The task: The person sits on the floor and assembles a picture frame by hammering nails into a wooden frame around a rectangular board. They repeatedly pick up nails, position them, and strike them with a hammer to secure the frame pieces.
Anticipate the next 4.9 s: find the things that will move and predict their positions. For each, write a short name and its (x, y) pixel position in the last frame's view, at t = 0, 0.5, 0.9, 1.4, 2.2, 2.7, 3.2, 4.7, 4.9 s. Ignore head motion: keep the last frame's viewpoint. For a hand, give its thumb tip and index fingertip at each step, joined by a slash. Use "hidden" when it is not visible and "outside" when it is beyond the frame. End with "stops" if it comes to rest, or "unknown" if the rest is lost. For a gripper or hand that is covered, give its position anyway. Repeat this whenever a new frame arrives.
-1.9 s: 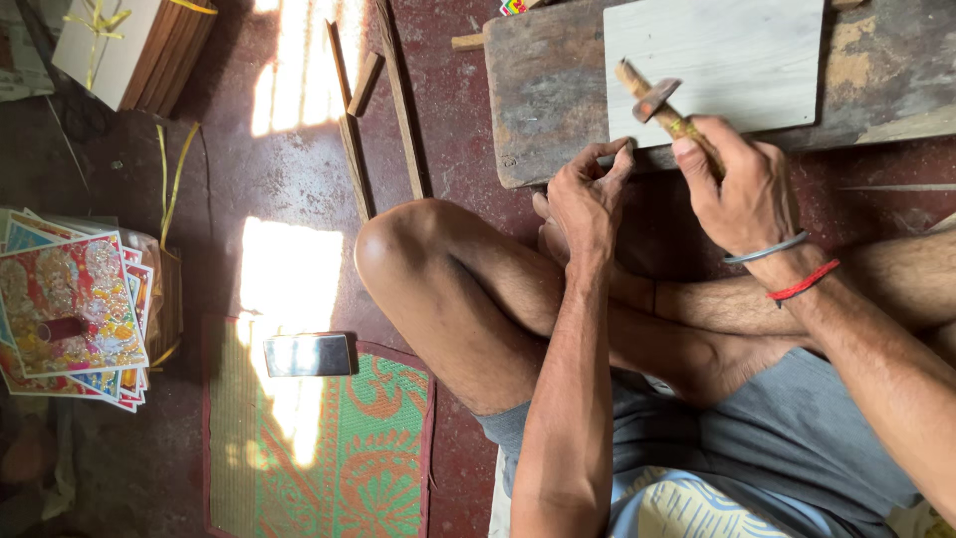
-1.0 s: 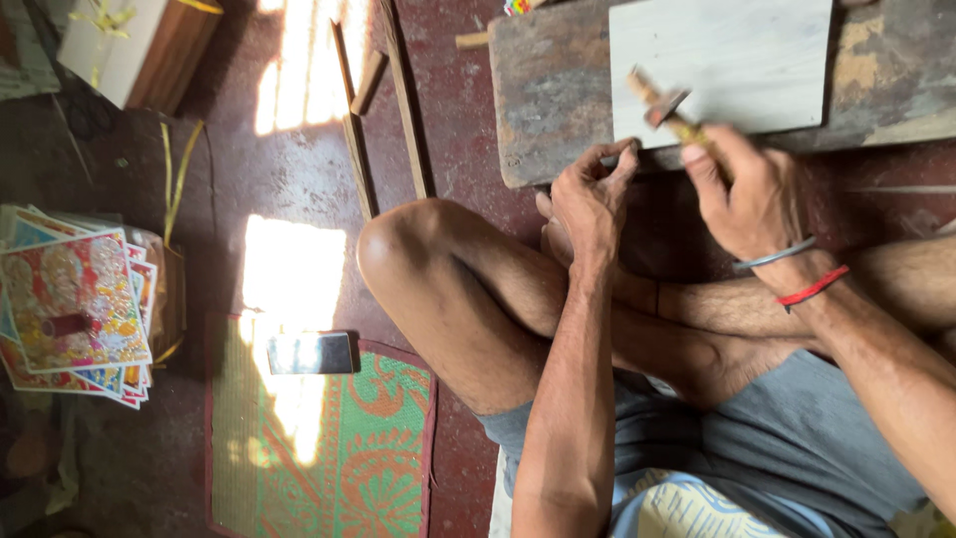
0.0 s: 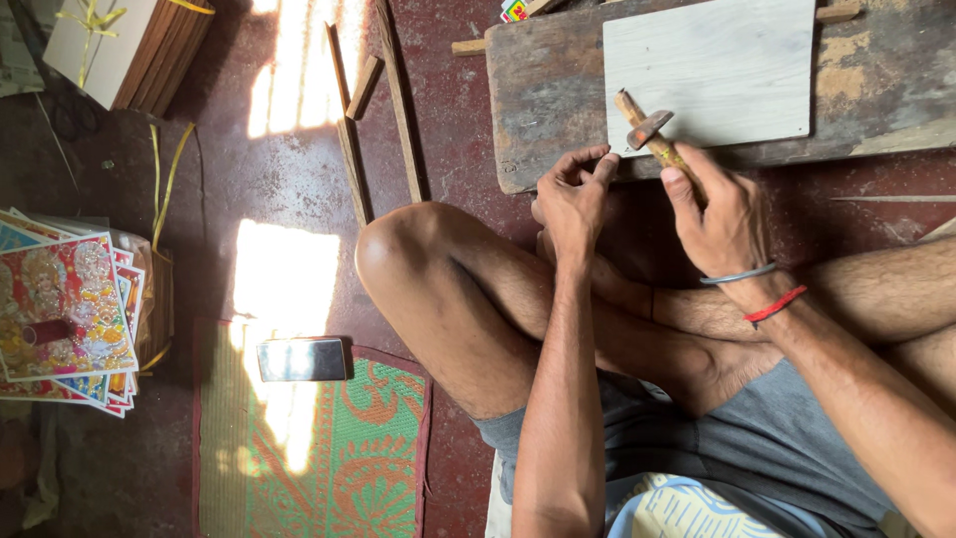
wooden-handled hammer: (660, 145) (648, 158) (662, 152) (685, 131) (659, 143) (695, 133) (735, 131) (781, 120) (737, 112)
pale rectangular board with frame: (708, 75) (709, 81) (711, 79) (711, 78) (709, 84) (715, 81) (757, 72) stops
left hand: (610, 160)/(602, 153) (608, 158)/(599, 155) (607, 157)/(600, 150) (609, 160)/(600, 153) (609, 160)/(601, 155) (612, 161)/(604, 157) (671, 175)/(663, 177) (680, 172)/(673, 148) (682, 169)/(673, 145)
right hand: (666, 170)/(676, 144) (657, 179)/(667, 159) (667, 177)/(674, 157) (689, 164)/(686, 145) (665, 154)/(664, 141) (698, 186)/(700, 128) (751, 191)/(745, 125) (753, 140)/(740, 119) (728, 124)/(727, 111)

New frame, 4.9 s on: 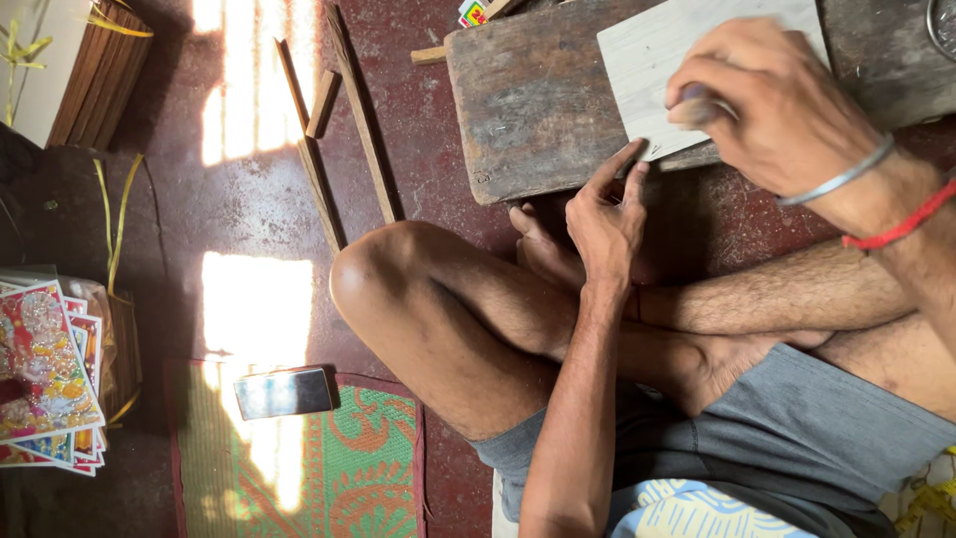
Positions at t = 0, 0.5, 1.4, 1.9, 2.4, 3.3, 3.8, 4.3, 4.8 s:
wooden-handled hammer: (696, 108) (615, 169) (588, 141) (558, 159) (577, 93) (578, 84) (575, 68) (757, 102) (727, 136)
pale rectangular board with frame: (710, 63) (710, 57) (721, 86) (722, 92) (722, 135) (717, 144) (708, 139) (706, 116) (712, 135)
left hand: (643, 164)/(632, 140) (631, 171)/(618, 141) (630, 193)/(595, 176) (751, 160)/(725, 158) (719, 203)/(686, 185) (697, 193)/(677, 200) (703, 187)/(680, 188) (694, 174)/(683, 175) (697, 183)/(658, 175)
right hand: (688, 120)/(686, 107) (658, 157)/(635, 142) (603, 180)/(610, 138) (568, 188)/(574, 172) (579, 131)/(586, 117) (557, 108)/(595, 93) (575, 98)/(597, 92) (844, 90)/(827, 94) (820, 155)/(786, 141)

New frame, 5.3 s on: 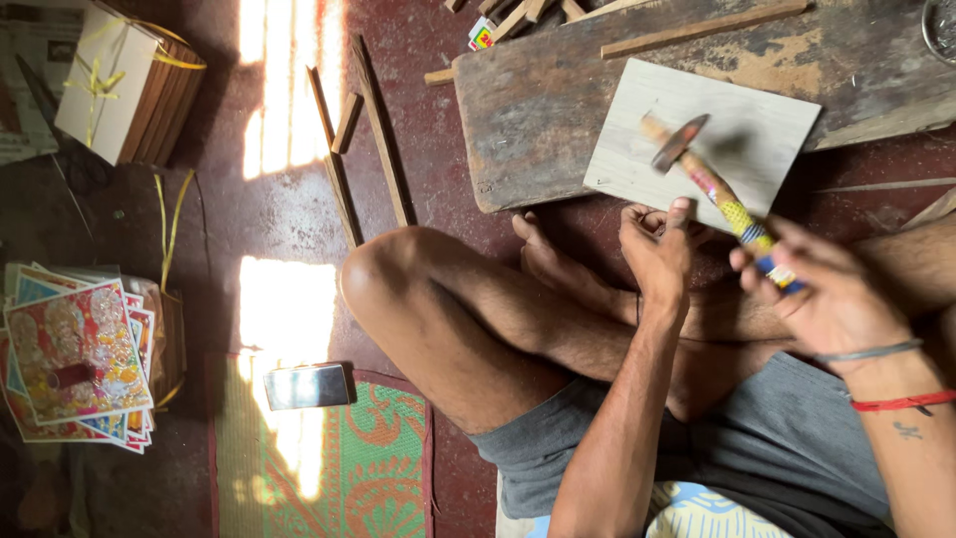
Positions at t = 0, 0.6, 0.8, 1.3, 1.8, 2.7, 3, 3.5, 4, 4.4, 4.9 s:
wooden-handled hammer: (714, 191) (655, 151) (677, 152) (646, 149) (658, 141) (666, 142) (675, 125) (659, 126) (826, 100) (792, 100) (872, 80)
pale rectangular board with frame: (702, 146) (698, 133) (703, 133) (720, 138) (724, 138) (715, 141) (717, 143) (705, 145) (689, 135) (678, 112) (668, 108)
left hand: (682, 198)/(667, 208) (677, 186)/(660, 200) (678, 184)/(660, 197) (671, 193)/(662, 199) (671, 193)/(665, 199) (668, 191)/(661, 199) (668, 192)/(659, 199) (659, 195)/(651, 199) (674, 192)/(665, 197) (694, 174)/(688, 184) (686, 172)/(673, 191)
right hand: (785, 247)/(747, 221) (699, 190)/(692, 173) (715, 198)/(687, 191) (683, 177)/(682, 151) (696, 173)/(688, 151) (694, 167)/(666, 191) (701, 152)/(669, 167) (685, 157)/(655, 172) (783, 171)/(806, 161) (783, 158)/(805, 151) (875, 122)/(897, 103)

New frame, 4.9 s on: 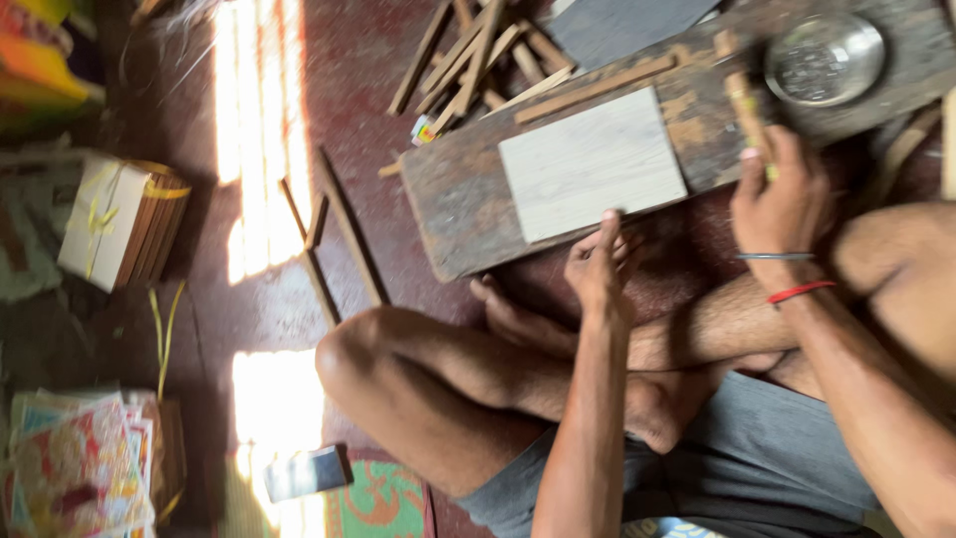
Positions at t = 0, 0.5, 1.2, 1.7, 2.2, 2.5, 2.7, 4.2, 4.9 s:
left hand: (612, 218)/(607, 234) (459, 189)/(464, 193) (444, 161)/(448, 169) (482, 188)/(485, 192) (484, 199)/(486, 203) (489, 197)/(490, 201) (490, 195)/(491, 198) (571, 302)/(571, 277) (513, 262)/(514, 256)
right hand: (754, 157)/(766, 141) (877, 53)/(864, 49) (865, 49)/(887, 43) (826, 60)/(813, 65) (859, 33)/(852, 31) (839, 53)/(845, 53) (847, 58)/(848, 52) (603, 286)/(598, 292) (597, 234)/(590, 218)

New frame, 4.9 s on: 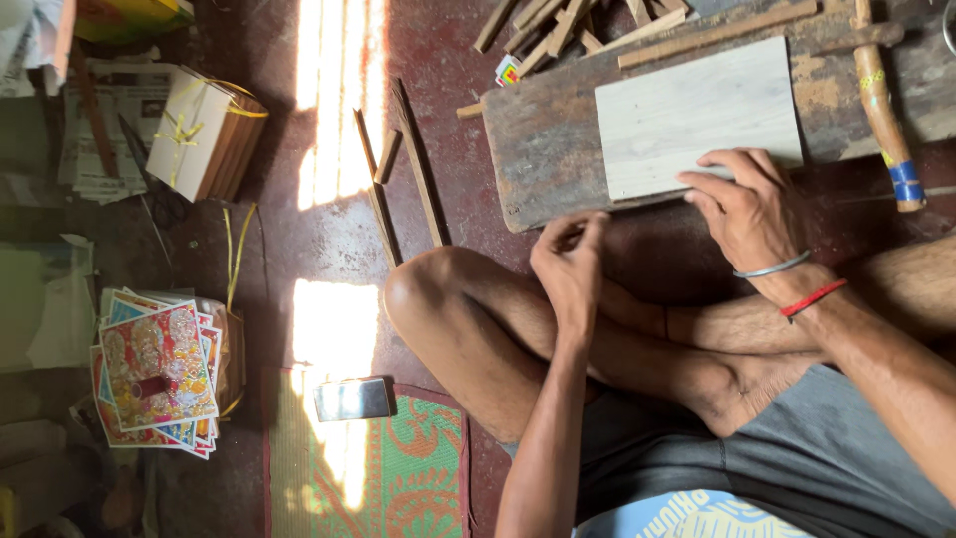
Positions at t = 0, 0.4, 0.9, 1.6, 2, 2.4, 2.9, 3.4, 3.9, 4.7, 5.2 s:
left hand: (596, 217)/(597, 210) (605, 197)/(599, 190) (619, 191)/(614, 186) (621, 196)/(612, 185) (625, 197)/(615, 189) (625, 191)/(617, 182) (616, 185)/(611, 167) (613, 180)/(609, 162) (616, 178)/(610, 167) (621, 181)/(617, 175) (621, 182)/(620, 172)
right hand: (691, 198)/(686, 180) (692, 192)/(681, 180) (676, 196)/(674, 179) (630, 176)/(635, 175) (631, 182)/(634, 177) (632, 177)/(638, 179) (639, 168)/(649, 170) (631, 170)/(642, 169) (634, 171)/(642, 166) (641, 176)/(668, 164) (657, 186)/(658, 175)

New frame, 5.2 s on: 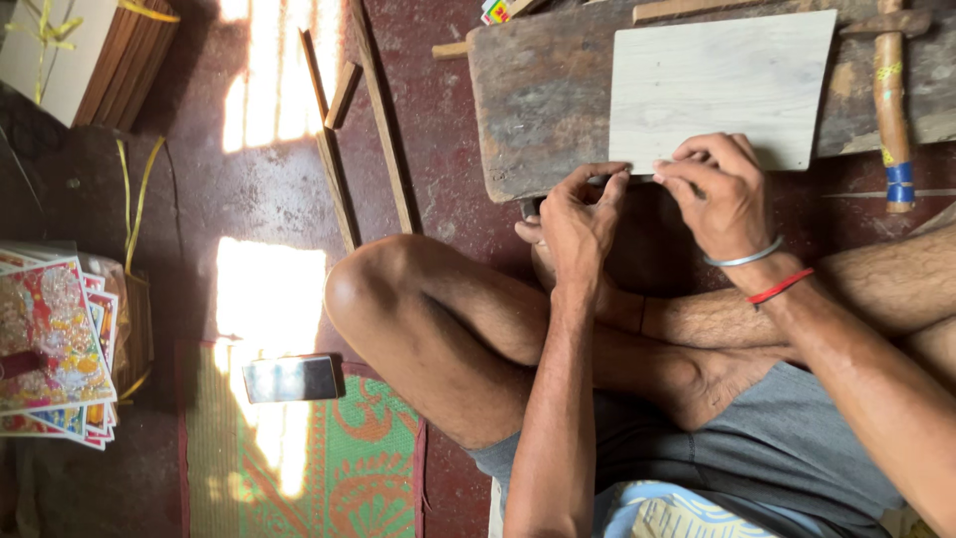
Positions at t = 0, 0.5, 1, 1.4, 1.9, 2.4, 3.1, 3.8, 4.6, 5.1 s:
wooden-handled hammer: (893, 99) (893, 99) (893, 99) (893, 99) (893, 99) (940, 68) (657, 176) (643, 182) (669, 164) (700, 173)
left hand: (622, 172)/(620, 159) (624, 180)/(619, 163) (621, 185)/(616, 161) (634, 176)/(626, 161) (624, 176)/(620, 163) (629, 177)/(620, 161) (610, 179)/(616, 166) (602, 174)/(597, 172) stops
right hand: (657, 178)/(661, 167) (662, 182)/(665, 179) (672, 175)/(667, 173) (667, 177)/(666, 174) (832, 139)/(849, 115) (926, 110)/(930, 79) (679, 207)/(679, 178) (664, 208)/(667, 179) (688, 202)/(691, 169) (702, 204)/(697, 173)

